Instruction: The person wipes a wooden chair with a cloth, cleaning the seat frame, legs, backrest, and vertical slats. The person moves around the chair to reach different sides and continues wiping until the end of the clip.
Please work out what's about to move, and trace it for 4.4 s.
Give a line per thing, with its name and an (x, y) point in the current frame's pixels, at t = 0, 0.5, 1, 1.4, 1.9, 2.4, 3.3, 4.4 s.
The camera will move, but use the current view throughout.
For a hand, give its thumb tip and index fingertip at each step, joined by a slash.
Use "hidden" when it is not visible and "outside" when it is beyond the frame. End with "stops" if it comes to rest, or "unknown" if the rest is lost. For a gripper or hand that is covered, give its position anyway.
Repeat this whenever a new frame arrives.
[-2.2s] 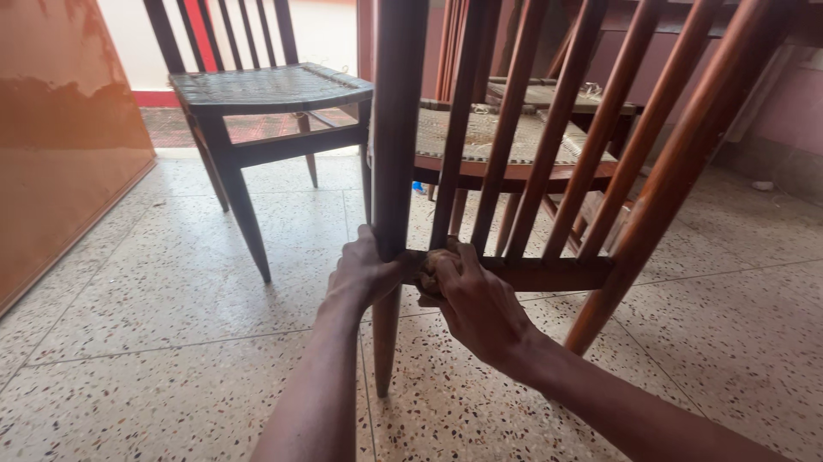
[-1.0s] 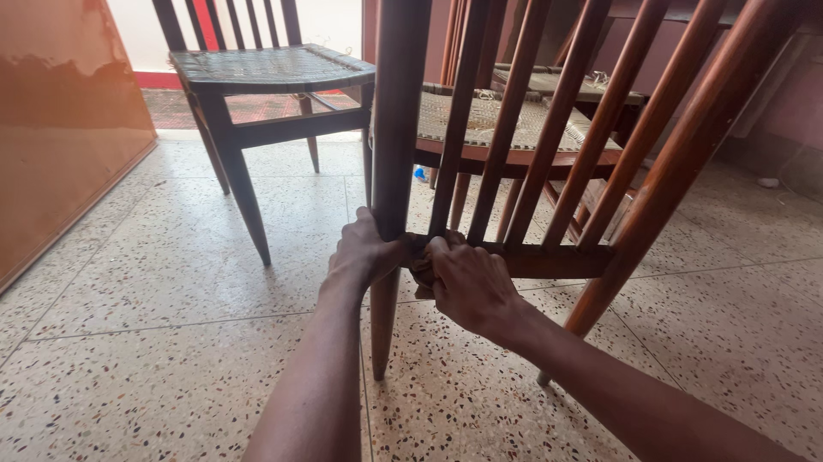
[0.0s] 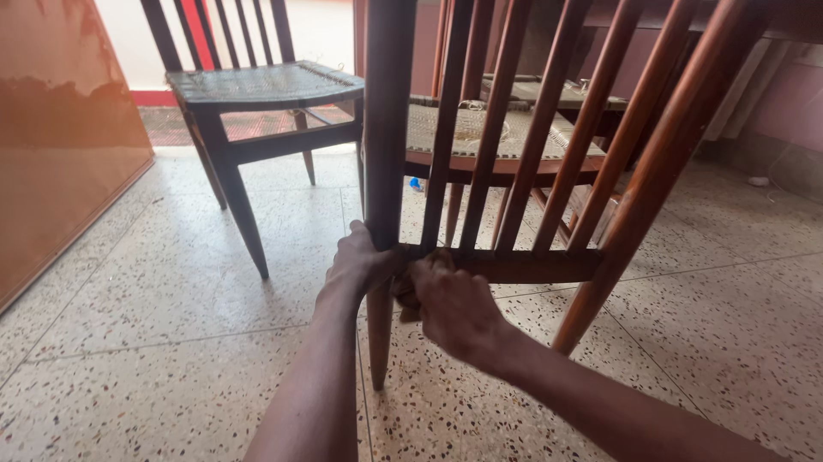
brown cloth: (410, 287) (396, 298) (399, 292) (447, 278) (566, 290) (542, 280) (697, 256) (616, 272)
left hand: (412, 250)/(374, 239) (415, 223)/(374, 232) (405, 219)/(381, 261) (437, 245)/(415, 255) (430, 284)/(415, 261) (445, 284)/(404, 245) (442, 286)/(415, 251) (435, 279)/(420, 255)
right hand: (417, 296)/(421, 281) (420, 299)/(410, 278) (407, 296)/(415, 265) (447, 286)/(444, 262) (567, 294)/(591, 273) (544, 275)/(560, 269) (708, 258)/(736, 250) (598, 281)/(625, 264)

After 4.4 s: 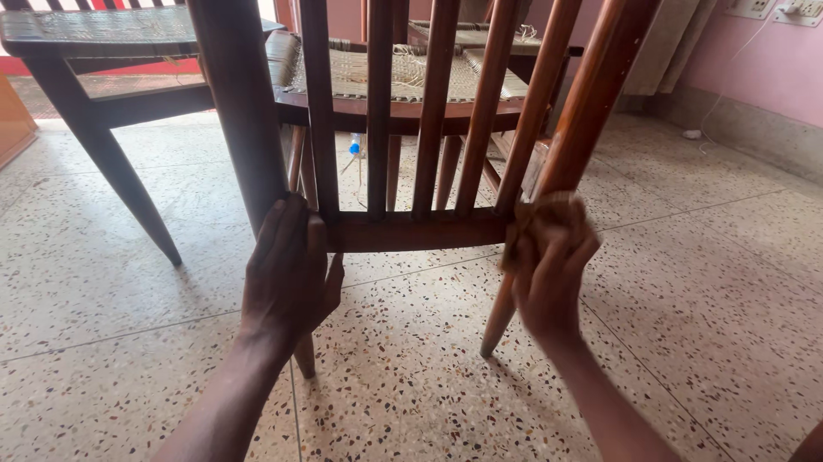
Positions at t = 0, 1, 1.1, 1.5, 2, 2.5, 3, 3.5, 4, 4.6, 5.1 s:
brown cloth: (543, 226) (511, 306) (526, 277) (529, 278) (507, 307) (371, 299) (296, 289) (296, 335) (298, 266) (311, 361) (288, 270)
left hand: (337, 250)/(312, 222) (335, 253)/(315, 219) (335, 253)/(317, 219) (330, 256)/(316, 219) (307, 251)/(319, 221) (283, 248)/(275, 209) (316, 203)/(274, 182) (305, 199)/(272, 189) (304, 199)/(271, 190) (311, 198)/(276, 188) (295, 194)/(260, 193)
right hand: (525, 237)/(552, 216) (508, 313)/(529, 300) (519, 290)/(539, 277) (501, 281)/(540, 267) (506, 310)/(523, 302) (374, 294)/(388, 273) (269, 305)/(322, 274) (265, 339)/(305, 335) (256, 268)/(298, 249) (284, 373)/(321, 351) (251, 276)/(284, 275)

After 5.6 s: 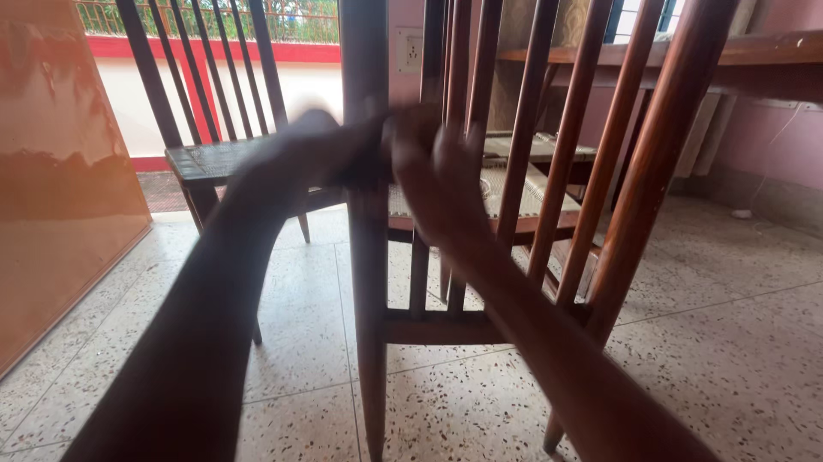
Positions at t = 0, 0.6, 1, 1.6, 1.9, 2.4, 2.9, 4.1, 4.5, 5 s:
brown cloth: (396, 135) (375, 106) (362, 275) (375, 182) (352, 258) (372, 179) (366, 211) (379, 256) (374, 257) (373, 170)
left hand: (380, 110)/(368, 160) (400, 98)/(360, 96) (331, 249)/(343, 273) (401, 175)/(354, 159) (328, 222)/(355, 252) (340, 158)/(355, 177) (342, 180)/(345, 190) (399, 273)/(358, 263) (387, 257)/(378, 244) (361, 140)/(334, 144)
right hand: (392, 122)/(408, 132) (385, 165)/(398, 119) (467, 172)/(465, 158) (471, 183)/(487, 162) (470, 185)/(485, 164) (471, 183)/(486, 161) (471, 186)/(489, 162) (466, 185)/(487, 159) (461, 187)/(481, 161) (434, 189)/(457, 164)

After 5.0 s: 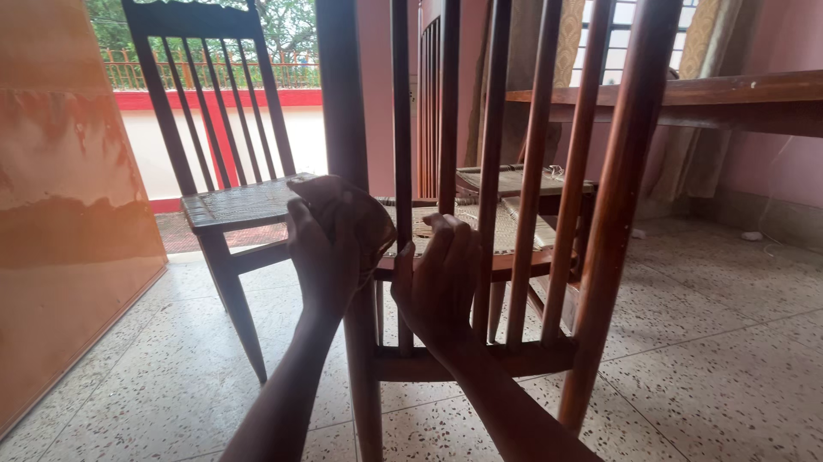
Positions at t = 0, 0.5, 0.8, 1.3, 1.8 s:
brown cloth: (355, 221) (351, 229) (359, 230) (353, 258) (437, 298)
reddish-brown wooden chair with woven seat: (478, 266) (470, 263) (472, 267) (498, 266) (511, 285)
left hand: (342, 195)/(318, 198) (334, 204)/(326, 212) (333, 194)/(332, 198) (345, 212)/(356, 223) (440, 254)/(434, 273)
right hand: (411, 239)/(432, 215) (392, 223)/(395, 249) (398, 226)/(394, 259) (434, 230)/(436, 273) (563, 226)/(546, 280)

